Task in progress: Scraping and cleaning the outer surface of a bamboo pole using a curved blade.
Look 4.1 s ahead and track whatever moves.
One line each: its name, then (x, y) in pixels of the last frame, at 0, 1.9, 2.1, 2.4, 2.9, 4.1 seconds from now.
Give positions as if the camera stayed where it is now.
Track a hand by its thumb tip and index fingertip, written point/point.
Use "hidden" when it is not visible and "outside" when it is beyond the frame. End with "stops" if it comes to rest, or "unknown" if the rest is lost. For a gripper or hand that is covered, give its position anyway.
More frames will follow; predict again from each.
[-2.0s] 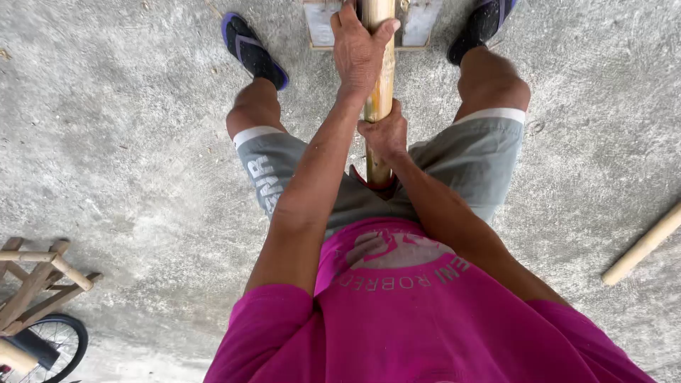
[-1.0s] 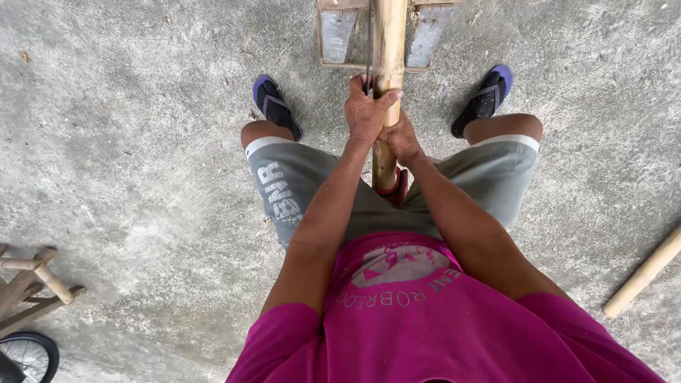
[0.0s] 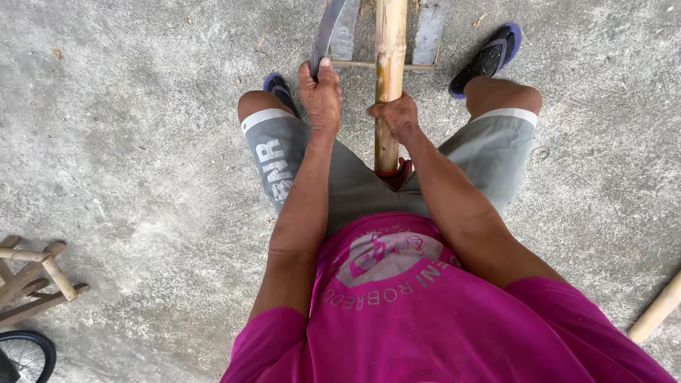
curved metal blade: (327, 27) (343, 1) outside (367, 26) (395, 39) hidden
bamboo pole: (389, 69) (385, 82) (385, 82) (385, 82) (385, 82) (377, 102)
left hand: (326, 61)/(327, 67) (353, 2)/(345, 7) (357, 5)/(349, 6) (362, 28)/(351, 27) (363, 43)/(353, 43) (357, 51)/(353, 46)

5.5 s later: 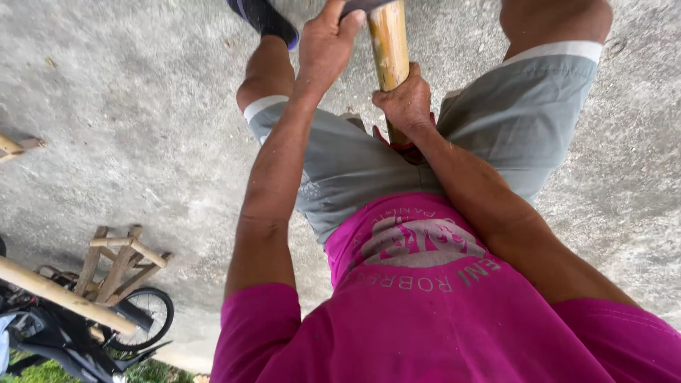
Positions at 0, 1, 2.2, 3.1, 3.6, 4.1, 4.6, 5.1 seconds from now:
curved metal blade: (368, 3) outside outside outside outside outside outside outside
bamboo pole: (390, 51) (403, 30) (404, 25) (399, 21) (401, 15) (404, 19) (397, 23) (400, 24)
left hand: (353, 10)/outside outside/(358, 1) outside outside/(362, 7) outside/(365, 3) (363, 9)/(366, 21) outside (361, 4)/(358, 5)
right hand: (377, 94)/(400, 71) (385, 95)/(409, 71) (379, 95)/(403, 73) (379, 92)/(404, 66) (381, 90)/(405, 67) (383, 88)/(408, 65) stops

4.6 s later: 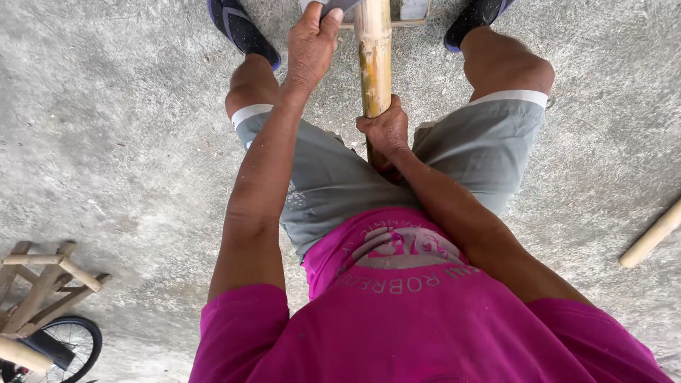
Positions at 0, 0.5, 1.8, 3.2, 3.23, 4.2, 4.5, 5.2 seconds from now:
curved metal blade: (340, 4) (354, 16) (328, 19) (298, 9) (300, 8) (314, 35) (315, 44) outside
bamboo pole: (375, 62) (377, 63) (366, 63) outside outside (399, 23) (399, 19) (383, 37)
left hand: (343, 18)/(338, 25) (349, 41)/(345, 41) (317, 68)/(317, 79) (307, 69)/(305, 75) (308, 69)/(306, 74) (316, 88)/(313, 92) (312, 92)/(312, 99) (336, 39)/(335, 50)
right hand: (361, 116)/(382, 98) (361, 114)/(384, 97) (384, 101)/(396, 90) (376, 102)/(375, 93) (376, 101)/(375, 93) (382, 110)/(411, 93) (384, 119)/(396, 107) (408, 36)/(408, 26)

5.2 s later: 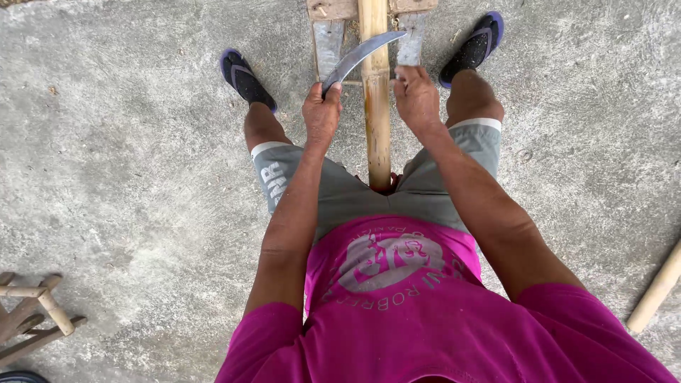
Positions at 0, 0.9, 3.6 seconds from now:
curved metal blade: (360, 52) (359, 22) (351, 24)
left hand: (336, 86)/(335, 94) (343, 39)/(337, 46) (335, 39)/(326, 42)
right hand: (395, 83)/(394, 77) (404, 16)/(404, 19) (397, 22)/(397, 28)

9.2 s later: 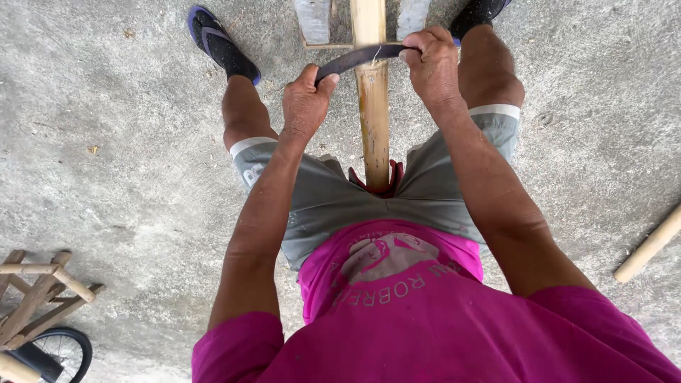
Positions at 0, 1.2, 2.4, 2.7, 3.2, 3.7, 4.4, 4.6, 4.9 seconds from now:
curved metal blade: (366, 53) (330, 6) (336, 42) (367, 65) (316, 51) (373, 65) (327, 48) (371, 59) (334, 44)
bamboo pole: (372, 85) (372, 85) (360, 93) (358, 102) (358, 98) (357, 102) (357, 98) stops
left hand: (334, 78)/(327, 78) (326, 27)/(316, 24) (318, 69)/(317, 73) (319, 75)/(318, 77) (327, 77)/(323, 82) (315, 69)/(314, 76) (331, 76)/(328, 84) (335, 83)/(330, 90) (328, 64)/(328, 67)

